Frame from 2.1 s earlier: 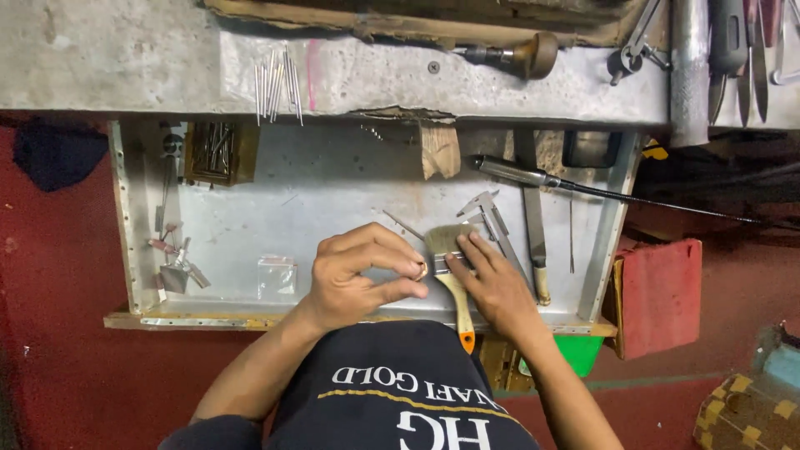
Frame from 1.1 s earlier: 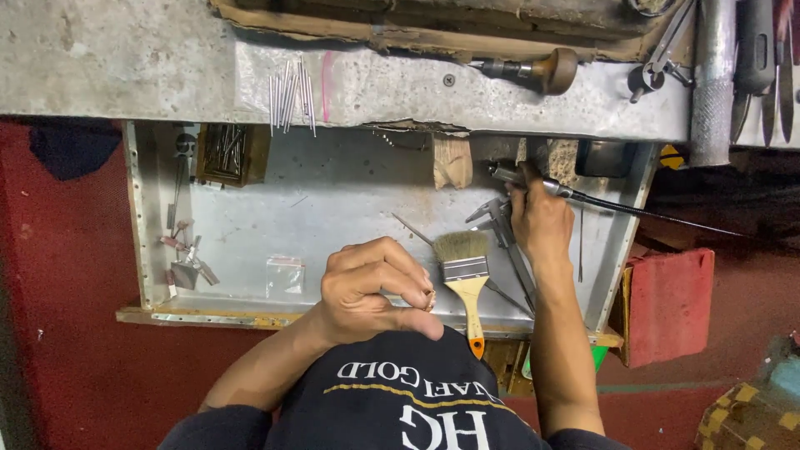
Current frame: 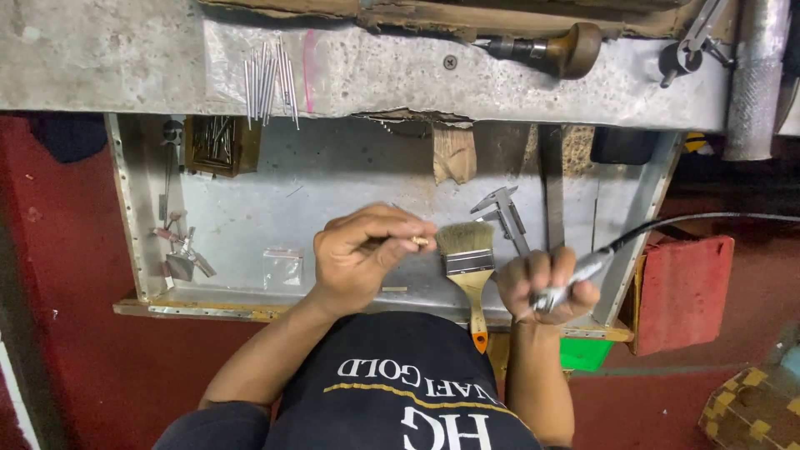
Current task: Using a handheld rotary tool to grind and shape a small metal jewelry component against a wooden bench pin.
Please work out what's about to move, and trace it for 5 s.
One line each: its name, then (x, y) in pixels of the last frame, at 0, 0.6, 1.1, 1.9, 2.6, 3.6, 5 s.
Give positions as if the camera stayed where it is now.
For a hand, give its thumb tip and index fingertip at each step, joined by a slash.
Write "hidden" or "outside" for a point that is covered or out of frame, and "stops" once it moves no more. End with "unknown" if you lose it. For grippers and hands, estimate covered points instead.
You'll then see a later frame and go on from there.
small gold ring: (420, 240) (431, 173) (434, 167) (436, 168) (436, 167) (436, 183) (441, 182)
silver rotary tool handpiece: (569, 281) (528, 177) (497, 170) (497, 165) (486, 123) (528, 137) (517, 138)
left hand: (417, 241)/(423, 231) (426, 186)/(423, 155) (442, 180)/(429, 166) (434, 180)/(428, 149) (438, 179)/(430, 155) (430, 187)/(428, 175) (425, 187)/(427, 175)
right hand: (591, 287)/(561, 284) (478, 242)/(501, 219) (472, 231)/(487, 217) (473, 226)/(492, 213) (462, 215)/(493, 205) (483, 227)/(510, 213) (465, 222)/(504, 213)

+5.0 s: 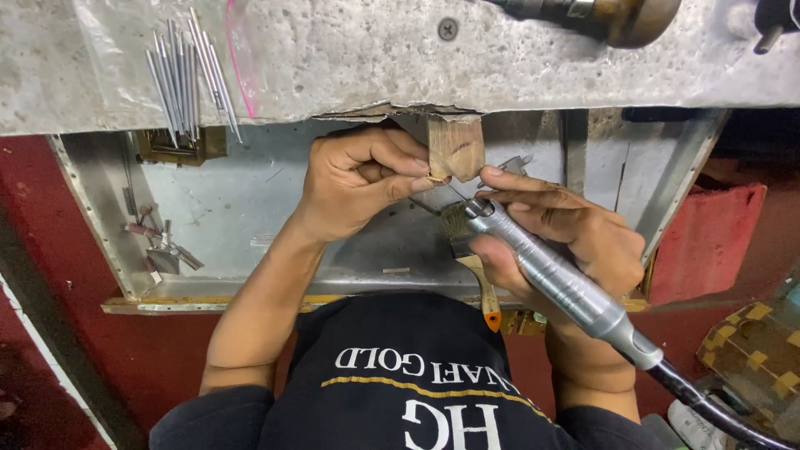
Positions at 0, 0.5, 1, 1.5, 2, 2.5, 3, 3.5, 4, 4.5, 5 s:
small gold ring: (438, 179) (437, 178) (438, 178) (435, 179) (434, 179) (435, 180) (435, 177) (436, 177) (435, 184) (446, 254) hidden
silver rotary tool handpiece: (556, 278) (562, 270) (562, 273) (552, 276) (550, 271) (552, 276) (550, 277) (557, 269) (593, 289) (607, 281) (631, 293)
left hand: (418, 186)/(420, 170) (416, 187)/(421, 173) (430, 186)/(424, 166) (422, 176)/(420, 168) (420, 176)/(419, 167) (423, 173)/(418, 173) (421, 172)/(418, 175) (420, 173)/(416, 176) (423, 177)/(422, 176) (444, 261)/(439, 257) (472, 258)/(464, 256)
right hand: (467, 244)/(517, 229) (477, 240)/(529, 241) (501, 243)/(533, 227) (487, 249)/(520, 225) (485, 246)/(525, 224) (467, 247)/(504, 227) (457, 242)/(505, 228) (464, 237)/(512, 217) (546, 272)/(557, 232) (563, 254)/(582, 242) (583, 271)/(598, 255)

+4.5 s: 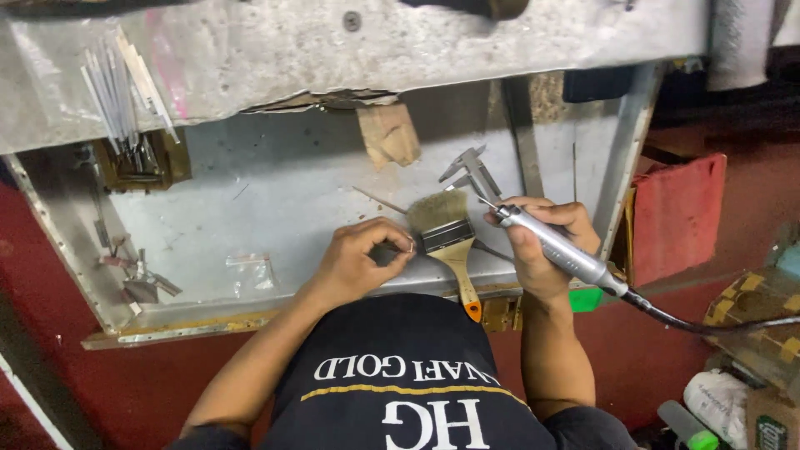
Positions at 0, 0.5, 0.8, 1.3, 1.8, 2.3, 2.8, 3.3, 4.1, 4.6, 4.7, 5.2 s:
wooden paintbrush with orange tip: (451, 250) (459, 251) (439, 241) (367, 258) (467, 250) (441, 261) stops
small gold ring: (411, 246) hidden hidden hidden hidden (393, 231) (370, 210) (376, 182) (381, 171) stops
silver rotary tool handpiece: (558, 247) (579, 255) (591, 246) (507, 266) outside outside outside (622, 240) (490, 251) (486, 250) stops
left hand: (411, 253)/(405, 249) (444, 251)/(436, 250) (431, 250)/(414, 242) (383, 258)/(355, 262) (437, 237)/(438, 245) (401, 240)/(398, 223) (368, 220)/(370, 199) (373, 190)/(369, 178) (376, 171)/(374, 165) (371, 167)/(374, 166) (371, 167)/(374, 166) (373, 158)/(368, 158)
right hand: (513, 227)/(532, 215) (532, 240)/(547, 225) (548, 218)/(565, 210) (458, 243)/(473, 231) (786, 112)/(795, 87) outside outside (541, 196)/(547, 180) (426, 226)/(450, 205) (422, 224)/(445, 203) (418, 224)/(444, 204) (410, 225)/(444, 203)

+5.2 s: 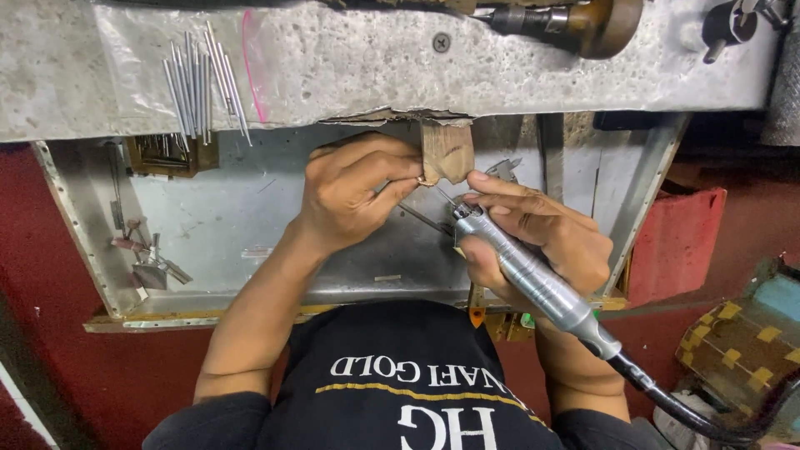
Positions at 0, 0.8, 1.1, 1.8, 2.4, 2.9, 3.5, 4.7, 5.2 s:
silver rotary tool handpiece: (532, 278) (517, 283) (522, 280) (529, 271) (520, 279) (532, 273) (522, 279) (513, 288) (531, 279)
left hand: (420, 170)/(415, 169) (416, 167)/(414, 174) (415, 167)/(413, 176) (416, 170)/(411, 175) (415, 169)/(412, 176) (414, 168)/(413, 175) (415, 167)/(409, 179) (417, 165)/(402, 181) (422, 173)/(412, 171)
right hand: (459, 243)/(496, 224) (444, 245)/(489, 229) (444, 243)/(490, 225) (459, 245)/(495, 218) (440, 239)/(483, 225) (461, 249)/(499, 225) (439, 243)/(485, 224) (431, 238)/(476, 223) (451, 251)/(492, 226)

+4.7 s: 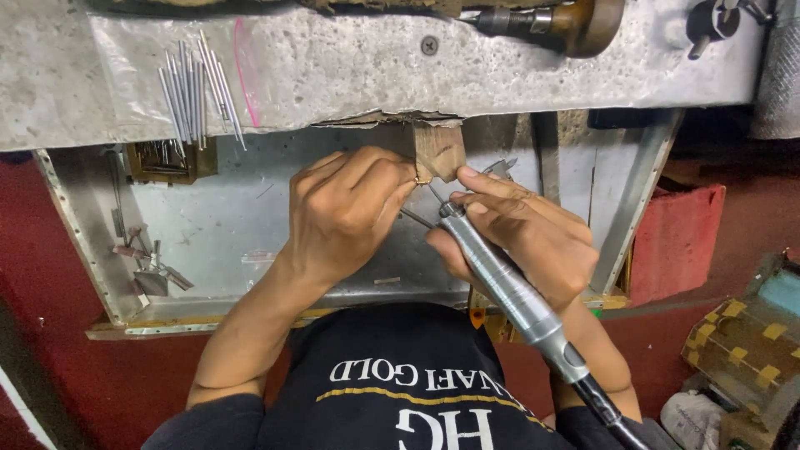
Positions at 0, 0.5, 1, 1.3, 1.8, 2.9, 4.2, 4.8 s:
silver rotary tool handpiece: (508, 285) (525, 277) (520, 276) (516, 280) (518, 278) (522, 275) (515, 281) (522, 276)
right hand: (426, 238)/(470, 222) (446, 250)/(486, 225) (441, 248)/(480, 219) (431, 240)/(476, 222) (432, 241)/(477, 218) (433, 241)/(476, 214) (427, 238)/(474, 220) (447, 252)/(481, 220)

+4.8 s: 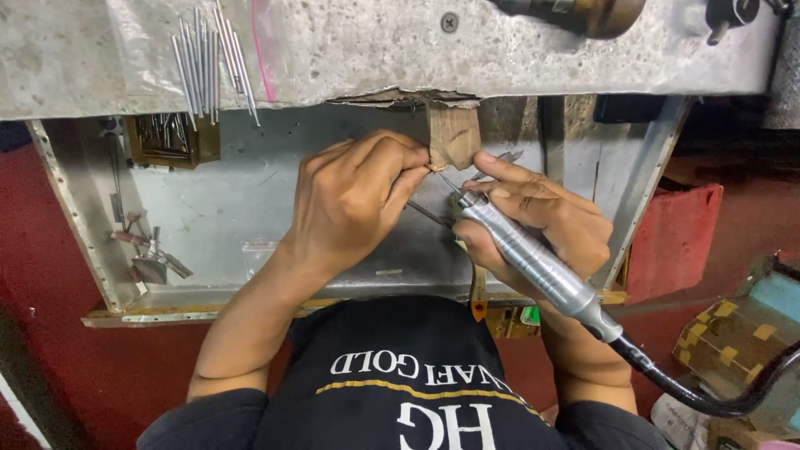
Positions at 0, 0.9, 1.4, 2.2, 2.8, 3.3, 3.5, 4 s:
small gold ring: (436, 167) (436, 166) (425, 167) (449, 191) (428, 174) (433, 174) stops
silver rotary tool handpiece: (535, 261) (526, 271) (583, 275) (562, 279) (570, 275) (534, 267) (532, 260) (531, 255)
left hand: (426, 162)/(410, 168) (424, 159)/(411, 169) (434, 173)/(414, 186) (438, 189)/(438, 192) (433, 177)/(426, 176) (437, 172)/(422, 163) stops
right hand: (458, 237)/(493, 205) (438, 231)/(484, 205) (521, 251)/(538, 217) (503, 253)/(527, 223) (512, 248)/(533, 224) (470, 235)/(491, 215) (467, 231)/(490, 211) (464, 228)/(489, 207)

